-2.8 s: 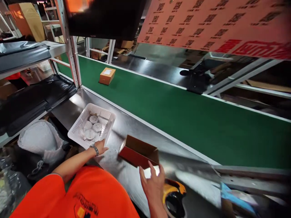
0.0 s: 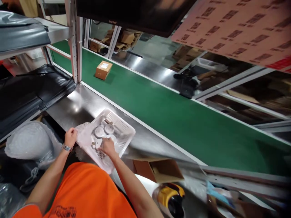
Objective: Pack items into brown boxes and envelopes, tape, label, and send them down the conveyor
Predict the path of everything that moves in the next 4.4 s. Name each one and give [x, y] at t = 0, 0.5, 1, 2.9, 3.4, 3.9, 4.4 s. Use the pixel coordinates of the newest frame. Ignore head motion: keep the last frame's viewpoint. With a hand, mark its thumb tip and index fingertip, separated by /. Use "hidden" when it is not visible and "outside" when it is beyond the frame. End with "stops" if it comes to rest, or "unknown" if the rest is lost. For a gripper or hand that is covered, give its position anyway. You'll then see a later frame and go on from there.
clear bubble wrap bag: [85, 136] [88, 135] [95, 134] [101, 148] [104, 143] [105, 142] [107, 142]
round white disc: [99, 144] [105, 140] [111, 136] [102, 149] [103, 144] [105, 143] [106, 144]
round white disc: [109, 128] [109, 128] [109, 128] [109, 128] [112, 135] [115, 132] [117, 128]
round white disc: [100, 131] [100, 131] [100, 131] [100, 131] [100, 131] [110, 128] [122, 123]
left hand: [76, 130]/[77, 132] [78, 131]/[78, 132] [84, 132]/[85, 131] [100, 140]/[103, 140] [99, 136]/[101, 136] [101, 137]/[103, 138] [103, 137]/[105, 138]

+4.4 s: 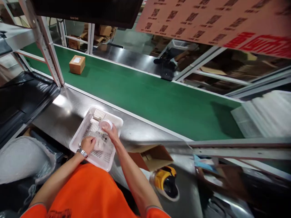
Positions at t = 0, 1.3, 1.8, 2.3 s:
round white disc: [106, 127] [105, 144] hidden hidden
round white disc: [105, 124] [105, 142] hidden hidden
right hand: [102, 128]/[106, 124] [106, 146]/[107, 140] [101, 143]/[101, 134] [100, 140]/[101, 140]

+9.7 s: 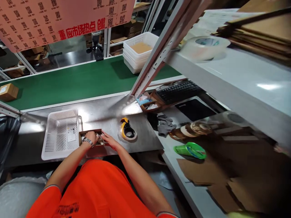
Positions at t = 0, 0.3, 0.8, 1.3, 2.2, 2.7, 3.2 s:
left hand: [98, 138]/[96, 136] [94, 136]/[92, 133] stops
right hand: [100, 135]/[98, 131] [101, 138]/[98, 135] [103, 138]/[100, 134] [99, 151]/[95, 142] [99, 146]/[96, 144] [102, 133]/[103, 127] [96, 134]/[98, 132]

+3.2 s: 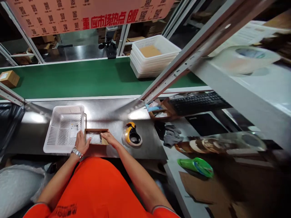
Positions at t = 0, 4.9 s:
small brown cardboard box: [96, 137] [104, 139]
yellow tape dispenser: [133, 135] [118, 146]
left hand: [90, 138]/[83, 130] [98, 132]/[95, 130]
right hand: [100, 134]/[102, 132] [116, 149]/[116, 143]

